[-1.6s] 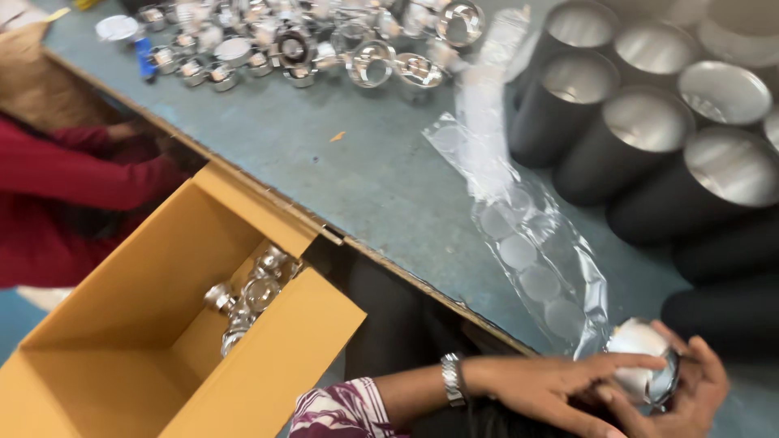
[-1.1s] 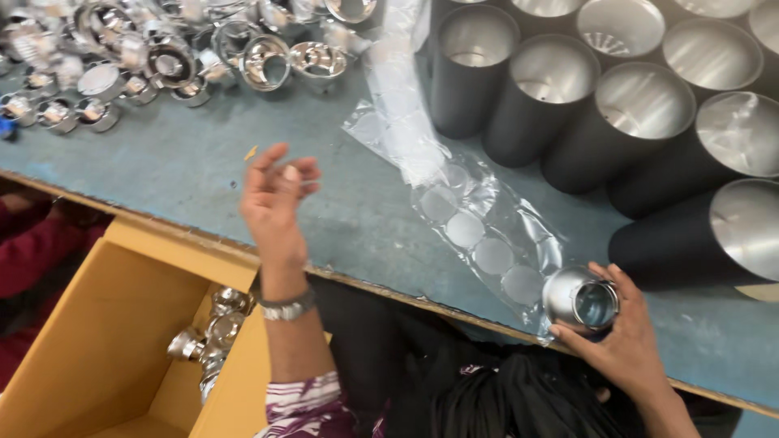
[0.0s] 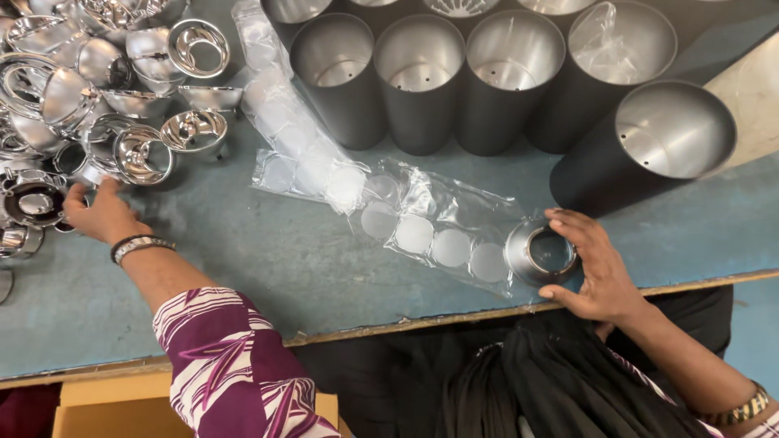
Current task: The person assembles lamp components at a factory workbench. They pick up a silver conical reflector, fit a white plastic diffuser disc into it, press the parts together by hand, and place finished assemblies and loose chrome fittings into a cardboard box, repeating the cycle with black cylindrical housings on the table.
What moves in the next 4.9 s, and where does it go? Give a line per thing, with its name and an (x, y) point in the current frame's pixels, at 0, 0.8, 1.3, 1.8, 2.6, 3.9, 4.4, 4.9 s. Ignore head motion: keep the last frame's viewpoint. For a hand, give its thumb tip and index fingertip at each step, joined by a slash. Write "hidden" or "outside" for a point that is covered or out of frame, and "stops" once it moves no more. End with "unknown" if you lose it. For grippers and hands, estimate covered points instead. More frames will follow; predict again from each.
silver conical reflector: (542, 253) (557, 248) (556, 261) (556, 261) (556, 261) (556, 261) (565, 258) (562, 254)
white diffuser disc: (489, 262) (489, 262) (489, 262) (489, 262) (500, 270) (585, 244) (585, 249) (580, 251)
clear plastic sleeve of white discs: (438, 234) (444, 225) (429, 226) (427, 224) (429, 219) (444, 246) stops
left hand: (95, 150)/(69, 151) (519, 286)/(493, 233) (522, 294)/(478, 217) (523, 296)/(473, 216) (520, 299)/(470, 218) (604, 292)/(554, 218) (590, 293)/(568, 221) (588, 293)/(568, 227)
right hand: (538, 291)/(552, 221) (550, 288)/(568, 253) (512, 278)/(497, 244) (515, 282)/(493, 245) (515, 274)/(496, 249) (595, 239)/(606, 226) (586, 248)/(599, 235) (578, 255)/(598, 227)

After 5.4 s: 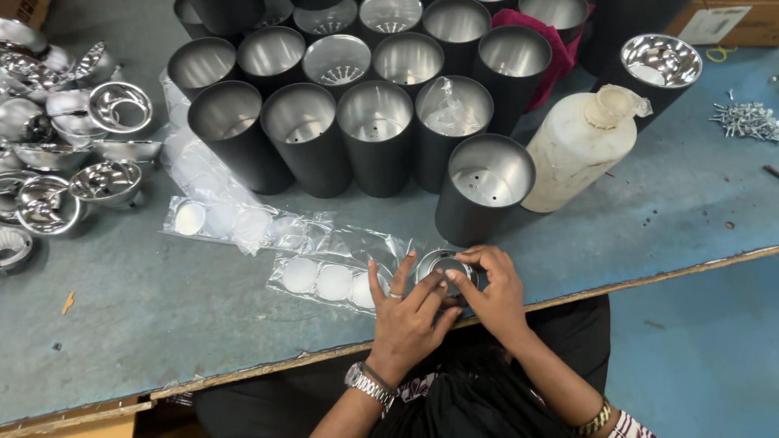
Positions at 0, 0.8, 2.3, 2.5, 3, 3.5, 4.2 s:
chrome collar fitting with prongs: hidden hidden outside outside outside (473, 320) (499, 283)
left hand: (456, 312)/(444, 288) (460, 309)/(443, 280) (46, 232)/(1, 205) (6, 231)/(1, 221) (16, 232)/(14, 232) (444, 318)/(459, 319) (435, 309)/(431, 229)
right hand: (453, 274)/(463, 262) (451, 258)/(462, 258) (487, 251)/(492, 244) (486, 253)/(491, 247) (480, 262)/(485, 254) (451, 368)/(476, 292) (497, 309)/(520, 251)

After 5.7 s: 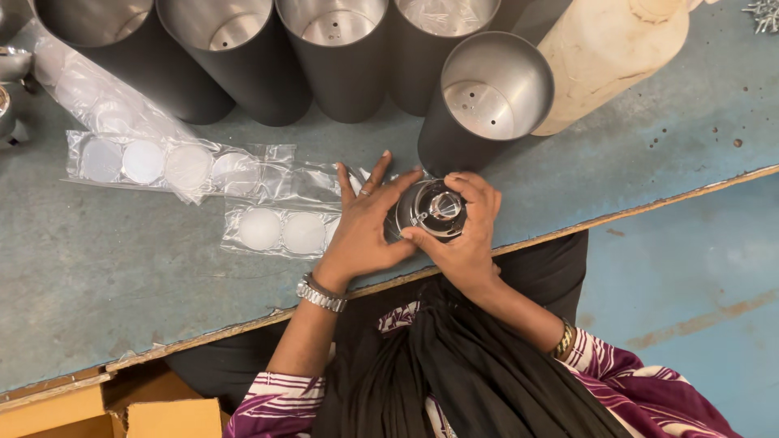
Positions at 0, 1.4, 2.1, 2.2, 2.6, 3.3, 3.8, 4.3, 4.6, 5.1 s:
silver conical reflector: (421, 214) (414, 216) (419, 221) (425, 219) (470, 216) (418, 252) (497, 275) (469, 278) (508, 286) (520, 301)
chrome collar fitting with prongs: (439, 209) (431, 210) (434, 217) (437, 219) (503, 208) (414, 218) (502, 226) (473, 226) (509, 235) (509, 254)
clear plastic sleeve of white discs: (292, 225) (292, 225) (292, 225) (292, 225) (306, 229) (302, 251) stops
left hand: (414, 242)/(420, 181) (427, 243)/(423, 186) (426, 247)/(424, 186) (421, 240)/(420, 179) (416, 218)/(416, 173) (428, 286)/(394, 202) (539, 324)/(478, 221) (541, 368)/(447, 214) (553, 328)/(498, 237) (538, 329)/(508, 243)
right hand: (405, 232)/(451, 180) (444, 220)/(453, 171) (429, 242)/(452, 181) (423, 252)/(454, 174) (472, 236)/(503, 177) (468, 209)/(438, 171) (604, 258)/(523, 205) (566, 238)/(491, 198) (611, 238)/(522, 212) (651, 322)/(547, 215)

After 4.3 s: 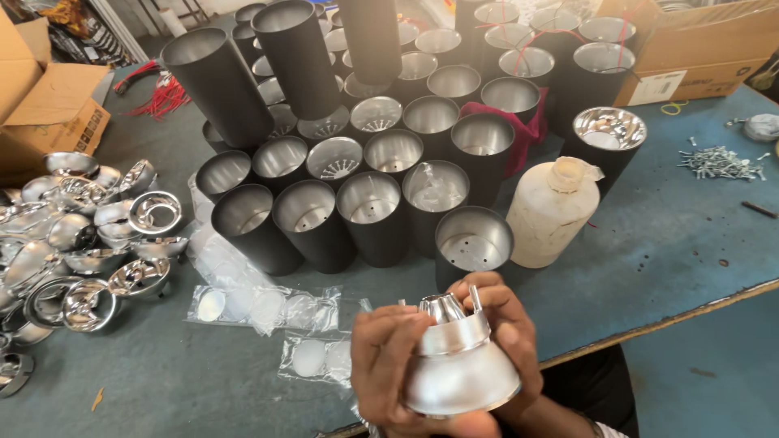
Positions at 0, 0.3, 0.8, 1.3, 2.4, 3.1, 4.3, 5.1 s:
silver conical reflector: (460, 378) (495, 388) (490, 395) (502, 405) (484, 400) (514, 393) (461, 335) (453, 342)
chrome collar fitting with prongs: (448, 327) (479, 335) (466, 341) (488, 341) (483, 339) (502, 332) (452, 294) (439, 303)
left hand: outside/(426, 318) (527, 415)/(461, 332) (504, 410)/(464, 334) outside/(438, 314) outside/(452, 308) (528, 411)/(477, 317) (481, 412)/(431, 287) (447, 334)/(433, 285)
right hand: (521, 334)/(469, 310) (560, 334)/(494, 320) (556, 379)/(488, 312) (587, 342)/(511, 321) (564, 367)/(509, 331) (606, 344)/(520, 323) (526, 296)/(478, 275) (484, 298)/(449, 287)

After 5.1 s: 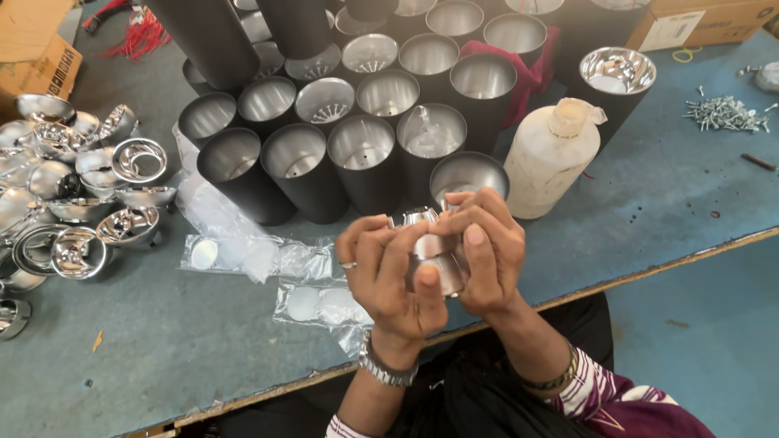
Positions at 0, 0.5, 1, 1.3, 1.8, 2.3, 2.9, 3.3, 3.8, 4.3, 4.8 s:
silver conical reflector: (439, 273) (446, 267) (457, 268) (457, 283) (467, 295) (467, 288) (472, 295) (475, 286) (453, 284) (460, 301) (520, 281)
chrome collar fitting with prongs: (427, 236) (433, 227) (443, 230) (446, 244) (456, 254) (456, 245) (463, 251) (467, 244) (452, 242) (457, 259) (516, 240)
left hand: (433, 262)/(422, 220) (422, 246)/(430, 213) (413, 284)/(420, 218) (437, 299)/(430, 232) (449, 289)/(441, 239) (447, 278)/(439, 234) (530, 313)/(462, 240) (520, 298)/(460, 237) (473, 291)/(429, 230) (484, 318)/(440, 247) (547, 313)/(503, 223)
right hand: (471, 231)/(438, 223) (480, 220)/(447, 216) (495, 219)/(459, 209) (519, 233)/(475, 219) (518, 254)/(485, 245) (520, 246)/(485, 238) (523, 258)/(492, 241) (517, 254)/(490, 237) (512, 260)/(472, 226) (511, 274)/(478, 252) (575, 258)/(540, 232)

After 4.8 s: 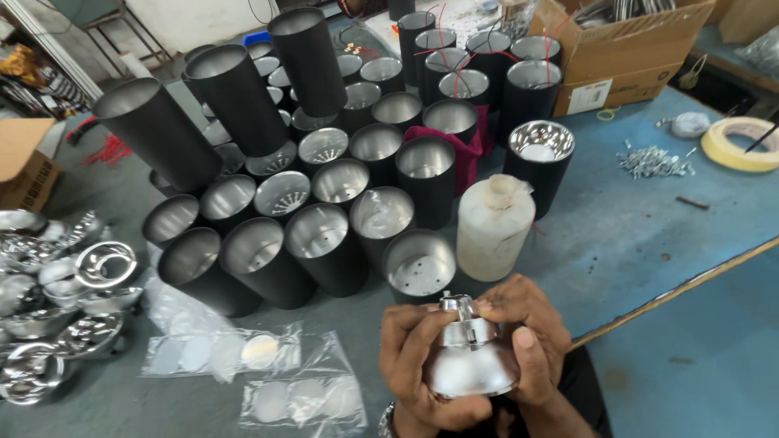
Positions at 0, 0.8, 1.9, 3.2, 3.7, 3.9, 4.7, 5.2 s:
silver conical reflector: (472, 370) (502, 327) (485, 387) (422, 324) (346, 400) outside (342, 392) (373, 414)
chrome collar fitting with prongs: (464, 325) (494, 288) (476, 339) (406, 287) (332, 350) (253, 398) (326, 357) (359, 369)
left hand: (500, 407)/(449, 308) (555, 353)/(480, 283) (546, 417)/(464, 331) (443, 358)/(379, 283) outside/(305, 349) outside/(230, 403) (354, 417)/(304, 352) (415, 404)/(344, 363)
right hand: (523, 338)/(488, 311) (549, 303)/(503, 275) (531, 353)/(490, 322) (451, 283)/(423, 278) (483, 281)/(474, 269) (413, 181)/(391, 171) (373, 328)/(337, 337) (401, 378)/(365, 346)

